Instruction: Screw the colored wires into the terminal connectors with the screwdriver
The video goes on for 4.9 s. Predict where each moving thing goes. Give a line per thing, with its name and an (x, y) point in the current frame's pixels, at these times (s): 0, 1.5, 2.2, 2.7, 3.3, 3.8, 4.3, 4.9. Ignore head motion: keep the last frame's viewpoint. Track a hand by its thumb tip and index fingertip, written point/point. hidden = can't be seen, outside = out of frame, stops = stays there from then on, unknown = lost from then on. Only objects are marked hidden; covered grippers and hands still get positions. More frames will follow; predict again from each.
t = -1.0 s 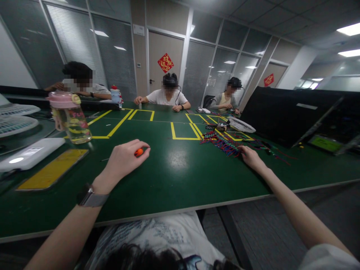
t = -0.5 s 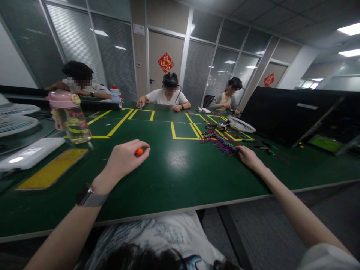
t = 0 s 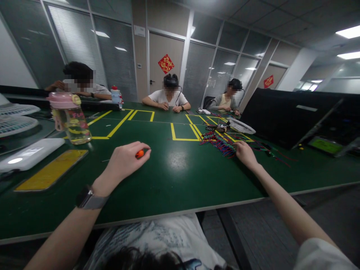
orange-handled screwdriver: (140, 154) (142, 156) (143, 157) (148, 153) (153, 140) (158, 143) stops
small circuit board with colored wires: hidden (202, 137) (193, 138) (176, 151) (163, 172) stops
left hand: (149, 152)/(149, 150) (151, 154)/(150, 152) (151, 154)/(151, 153) (157, 151)/(161, 147) (161, 134)/(160, 130) (162, 137)/(160, 130) stops
right hand: (238, 149)/(231, 145) (205, 138)/(200, 135) (192, 137)/(192, 137) (181, 154)/(178, 149) (169, 177)/(160, 172) stops

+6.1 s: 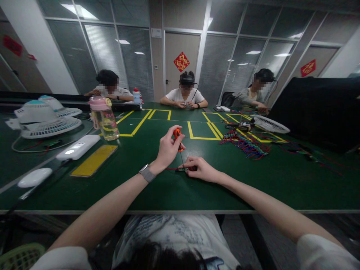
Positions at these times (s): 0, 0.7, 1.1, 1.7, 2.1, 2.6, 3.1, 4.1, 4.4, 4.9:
orange-handled screwdriver: (179, 142) (179, 142) (179, 142) (177, 141) (175, 139) (178, 160) (180, 160) (178, 156) stops
left hand: (184, 135)/(182, 129) (184, 135)/(182, 128) (184, 135)/(182, 127) (181, 134)/(179, 127) (177, 132)/(176, 125) (185, 172)/(179, 167) (184, 169)/(181, 167) (181, 162)/(177, 162) stops
right hand: (187, 173)/(178, 168) (187, 173)/(178, 169) (187, 173)/(178, 169) (183, 169)/(180, 168) (184, 166)/(183, 169) (186, 165)/(184, 169) (189, 172)/(184, 172) (188, 165)/(181, 166) (187, 163)/(182, 164) (186, 163)/(185, 166)

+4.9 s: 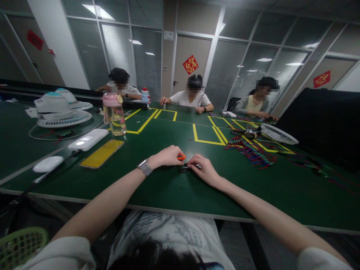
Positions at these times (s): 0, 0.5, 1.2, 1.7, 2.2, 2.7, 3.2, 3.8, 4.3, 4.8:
orange-handled screwdriver: (181, 157) (181, 156) (186, 156) (186, 156) (185, 153) (186, 162) (178, 141) (178, 141) (180, 144) (180, 144)
small circuit board with colored wires: (185, 168) (186, 168) (187, 169) (187, 168) (187, 168) (194, 165) (189, 166) (209, 171) (282, 183) (284, 185)
left hand: (184, 164)/(180, 163) (184, 164)/(181, 163) (191, 164)/(187, 163) (191, 163)/(187, 163) (193, 164)/(187, 160) (188, 167)/(188, 166) (186, 143)/(185, 144) (185, 144)/(185, 145) (187, 147)/(186, 148) (187, 147)/(186, 148)
right hand: (190, 165)/(188, 167) (192, 161)/(192, 164) (192, 161)/(191, 164) (192, 162)/(190, 165) (195, 160)/(194, 163) (195, 158)/(196, 160) (192, 163)/(192, 164) (214, 169)/(213, 172) (290, 185)/(289, 185) (293, 192)/(292, 188)

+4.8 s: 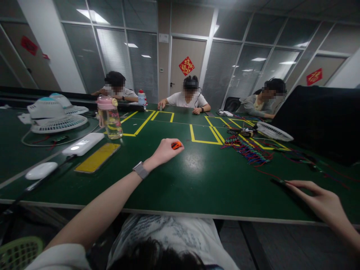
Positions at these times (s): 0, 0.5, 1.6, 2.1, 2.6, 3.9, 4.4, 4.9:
small circuit board with colored wires: (280, 181) (278, 182) (277, 182) (277, 182) (276, 183) (267, 163) stops
right hand: (289, 188)/(288, 185) (287, 188)/(286, 185) (288, 189)/(284, 187) (288, 189)/(283, 186) (278, 187)/(279, 188) (273, 172)/(270, 164) (270, 171)/(269, 163) (269, 171)/(269, 163)

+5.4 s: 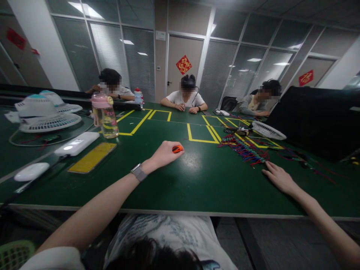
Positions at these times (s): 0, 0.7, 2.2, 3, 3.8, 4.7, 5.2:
orange-handled screwdriver: (177, 149) (179, 156) (179, 156) (177, 142) (177, 144) (180, 145) (183, 146)
small circuit board with colored wires: hidden (225, 140) hidden (184, 162) (180, 170) stops
left hand: (183, 152)/(183, 153) (181, 158)/(180, 160) (181, 158)/(180, 159) (182, 141)/(183, 145) (180, 136)/(179, 137) (183, 139)/(182, 139) (187, 142)/(185, 141)
right hand: (264, 169)/(264, 164) (231, 141)/(225, 138) unknown

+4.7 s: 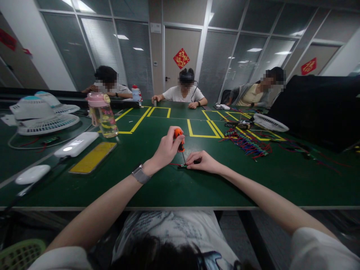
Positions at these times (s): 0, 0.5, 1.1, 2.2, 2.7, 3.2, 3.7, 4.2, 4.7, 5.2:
orange-handled screwdriver: (180, 141) (183, 143) (180, 142) (184, 143) (184, 143) (189, 143) (187, 141) stops
left hand: (184, 135)/(182, 135) (188, 138)/(186, 137) (184, 136)/(183, 135) (191, 140)/(191, 134) (193, 137)/(192, 134) (201, 138)/(201, 135) (196, 134)/(197, 134) (191, 132)/(199, 131) (189, 131)/(197, 130) (193, 134)/(197, 131)
right hand: (187, 169)/(186, 167) (187, 169)/(186, 168) (187, 169)/(185, 167) (187, 169)/(185, 166) (187, 169)/(185, 166) (186, 169)/(183, 166) stops

